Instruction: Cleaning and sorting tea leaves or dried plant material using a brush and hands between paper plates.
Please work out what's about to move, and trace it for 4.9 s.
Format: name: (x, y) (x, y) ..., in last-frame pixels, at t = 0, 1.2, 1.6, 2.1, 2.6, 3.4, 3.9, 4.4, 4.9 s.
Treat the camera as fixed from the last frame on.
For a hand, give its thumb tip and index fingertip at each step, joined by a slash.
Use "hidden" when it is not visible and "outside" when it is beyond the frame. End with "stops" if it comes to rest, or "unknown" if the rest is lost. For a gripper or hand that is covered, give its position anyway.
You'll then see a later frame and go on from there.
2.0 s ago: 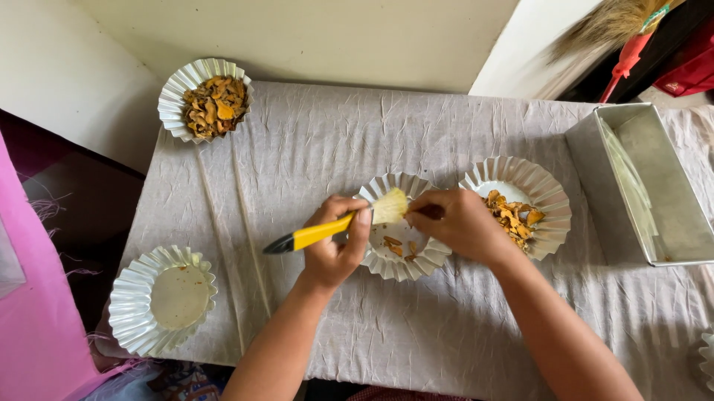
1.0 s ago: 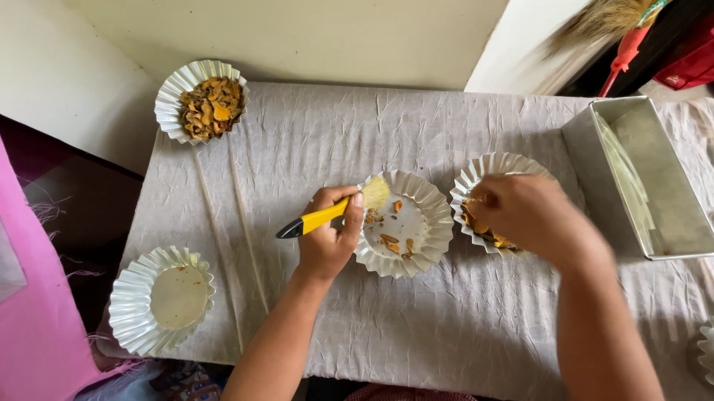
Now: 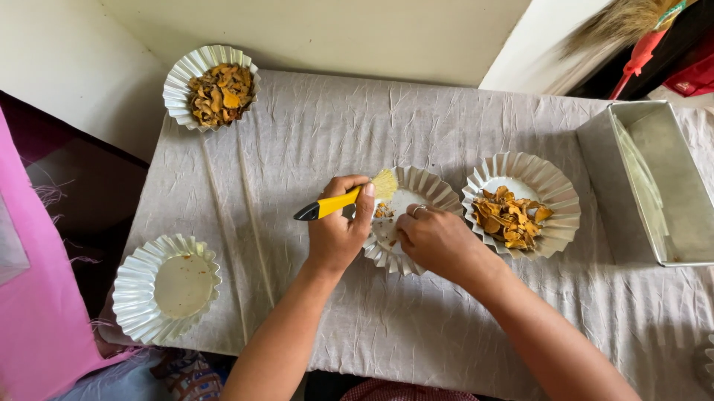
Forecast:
yellow-handled brush: (346, 199) (355, 213) (352, 206) (345, 215) (341, 208) (386, 231) (402, 239) (411, 247) (400, 245)
left hand: (372, 189)/(367, 180) (381, 202)/(379, 191) (380, 196)/(374, 184) (377, 203)/(374, 193) (369, 199)/(369, 189) (394, 221)/(392, 221) (411, 235)/(410, 231) (424, 252)/(428, 246) (409, 247)/(409, 245)
right hand: (400, 233)/(407, 233) (521, 200)/(534, 219) (412, 260)/(426, 243) (420, 218)/(418, 216) (496, 202)/(500, 208) (430, 283)/(438, 262) (432, 276)/(446, 261) (437, 273)/(448, 258) (436, 271)/(447, 258)

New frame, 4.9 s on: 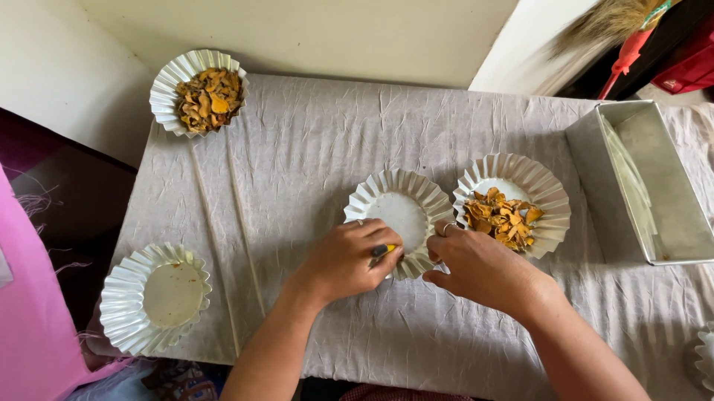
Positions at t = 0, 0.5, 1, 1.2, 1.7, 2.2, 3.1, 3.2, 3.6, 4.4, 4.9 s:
yellow-handled brush: (389, 250) (352, 208) (335, 200) (332, 200) (321, 211) (327, 204) (323, 200) (325, 199) (324, 198) (325, 208) (326, 203)
left hand: (398, 251)/(398, 250) (372, 204)/(373, 196) (359, 191)/(354, 181) (357, 190)/(351, 179) (358, 203)/(357, 189) (355, 199)/(358, 193) (353, 192)/(350, 181) (354, 191)/(351, 180) (353, 191)/(350, 180) (356, 203)/(358, 195) (353, 195)/(356, 190)
right hand: (426, 276)/(436, 261) (415, 251)/(416, 246) (390, 251)/(384, 252) (384, 245)/(381, 246) (401, 216)/(398, 211) (499, 214)/(496, 212) (390, 233)/(395, 231) (386, 230)/(390, 230) (373, 248)/(376, 243) (415, 209)/(415, 211) (519, 210)/(521, 211)

